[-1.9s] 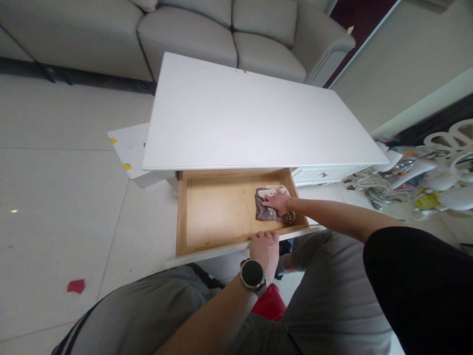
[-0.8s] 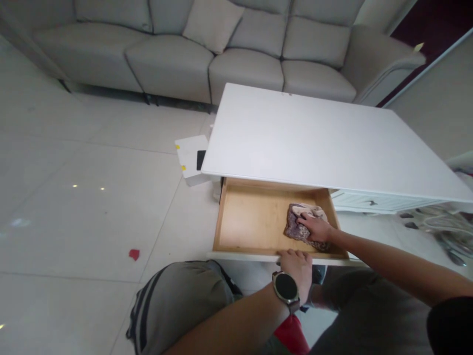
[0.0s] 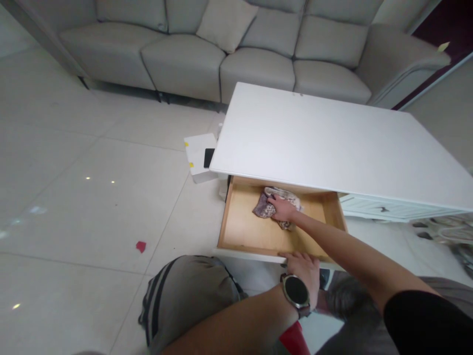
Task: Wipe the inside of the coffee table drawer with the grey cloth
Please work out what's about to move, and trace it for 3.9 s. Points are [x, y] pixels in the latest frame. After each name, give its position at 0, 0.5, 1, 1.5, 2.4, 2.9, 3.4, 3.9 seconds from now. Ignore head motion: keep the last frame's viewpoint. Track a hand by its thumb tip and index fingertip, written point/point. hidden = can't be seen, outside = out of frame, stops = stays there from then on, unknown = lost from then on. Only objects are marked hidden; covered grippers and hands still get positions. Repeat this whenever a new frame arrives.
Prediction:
grey patterned cloth: [276, 206] [252, 204] [308, 208] [289, 213] [276, 203] [279, 207] [249, 207] [266, 202]
right hand: [273, 216]/[268, 204] [251, 211]/[244, 203] [309, 220]/[302, 208] [290, 225]/[282, 216] [278, 217]/[268, 207] [276, 209]/[273, 200] [242, 218]/[236, 213] [266, 212]/[257, 199]

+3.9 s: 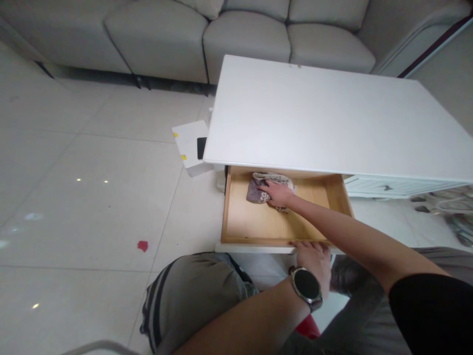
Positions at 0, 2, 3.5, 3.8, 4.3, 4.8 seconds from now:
grey patterned cloth: [268, 190] [251, 205] [281, 212] [268, 213] [322, 212] [310, 193]
right hand: [268, 200]/[257, 187] [250, 213]/[238, 210] [290, 228]/[280, 231] [277, 230]/[271, 234] [327, 223]/[330, 227] [321, 201]/[311, 199]

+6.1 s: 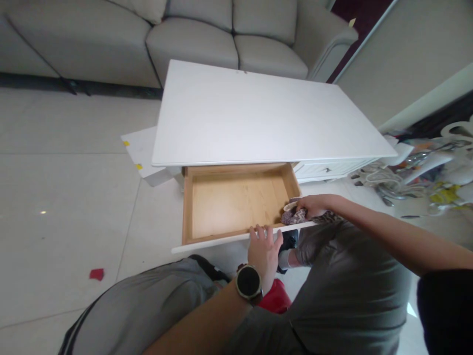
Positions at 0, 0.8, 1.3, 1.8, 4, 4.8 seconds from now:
grey patterned cloth: hidden [201, 236] [238, 221] hidden [187, 221] [262, 183]
wooden drawer with white front: [239, 203] [247, 200] [245, 200] [245, 198] [250, 199] [245, 200]
left hand: [272, 242]/[279, 231] [284, 250]/[288, 246] [282, 243]/[288, 237] [281, 245]/[288, 239] [281, 238]/[284, 226] [282, 242]/[283, 238]

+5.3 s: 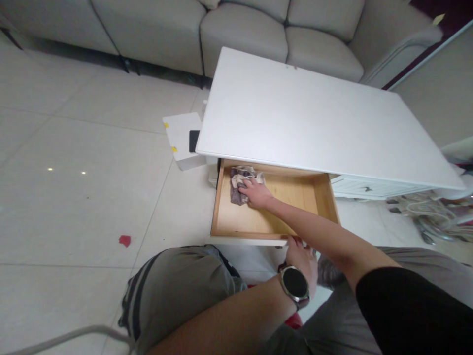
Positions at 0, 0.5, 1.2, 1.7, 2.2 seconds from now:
grey patterned cloth: [245, 185] [300, 203] [252, 197] [247, 186] [243, 175]
right hand: [249, 199]/[241, 191] [296, 213]/[291, 200] [260, 212]/[250, 205] unknown

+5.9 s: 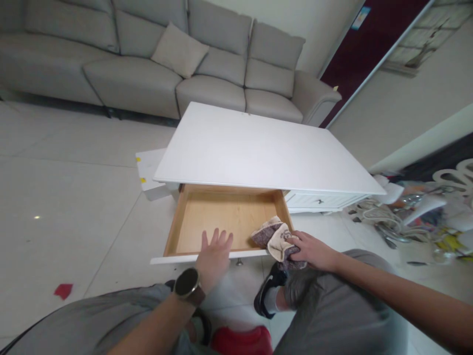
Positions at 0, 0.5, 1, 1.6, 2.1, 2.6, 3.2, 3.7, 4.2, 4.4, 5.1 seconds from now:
grey patterned cloth: [278, 242] [302, 210] [330, 222] [299, 227] [291, 231] [291, 227] [279, 219] [252, 218] [230, 220] stops
wooden drawer with white front: [229, 223] [237, 212] [234, 207] [232, 207] [241, 207] [239, 204] [238, 205] [253, 206] [248, 204] stops
left hand: [229, 258]/[236, 239] [225, 235]/[228, 223] [224, 222]/[226, 211] [225, 223]/[226, 216] [225, 225]/[226, 219] [225, 224]/[225, 218] [221, 221]/[228, 209] [224, 219]/[231, 204] [237, 232]/[239, 201] [231, 233]/[241, 208] [238, 227]/[243, 207]
right hand: [295, 262]/[293, 261] [315, 226]/[304, 217] [335, 216]/[331, 211] [299, 217]/[296, 212] [292, 216]/[288, 217] [296, 213]/[291, 216] [276, 225]/[267, 215] [224, 224]/[220, 218] [247, 229]/[231, 208] [260, 224]/[247, 211] [258, 224]/[248, 218]

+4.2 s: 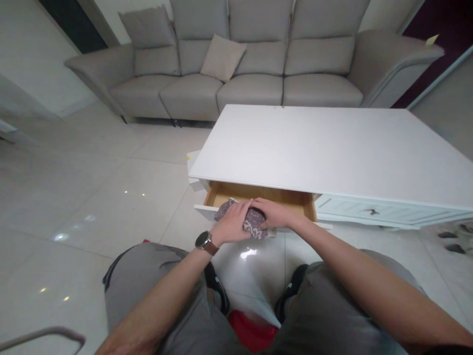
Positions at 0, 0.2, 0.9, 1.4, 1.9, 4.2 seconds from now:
grey patterned cloth: [244, 218] [248, 218] [248, 217] [196, 204] [215, 233] hidden
left hand: [249, 230]/[254, 201] [245, 230]/[256, 207] [254, 225]/[260, 206] [200, 215]/[191, 203] [212, 223]/[217, 225] unknown
right hand: [260, 229]/[246, 206] [276, 227]/[265, 211] [275, 225]/[266, 218] [273, 228]/[270, 219] [270, 228]/[266, 218] [315, 220]/[305, 221]

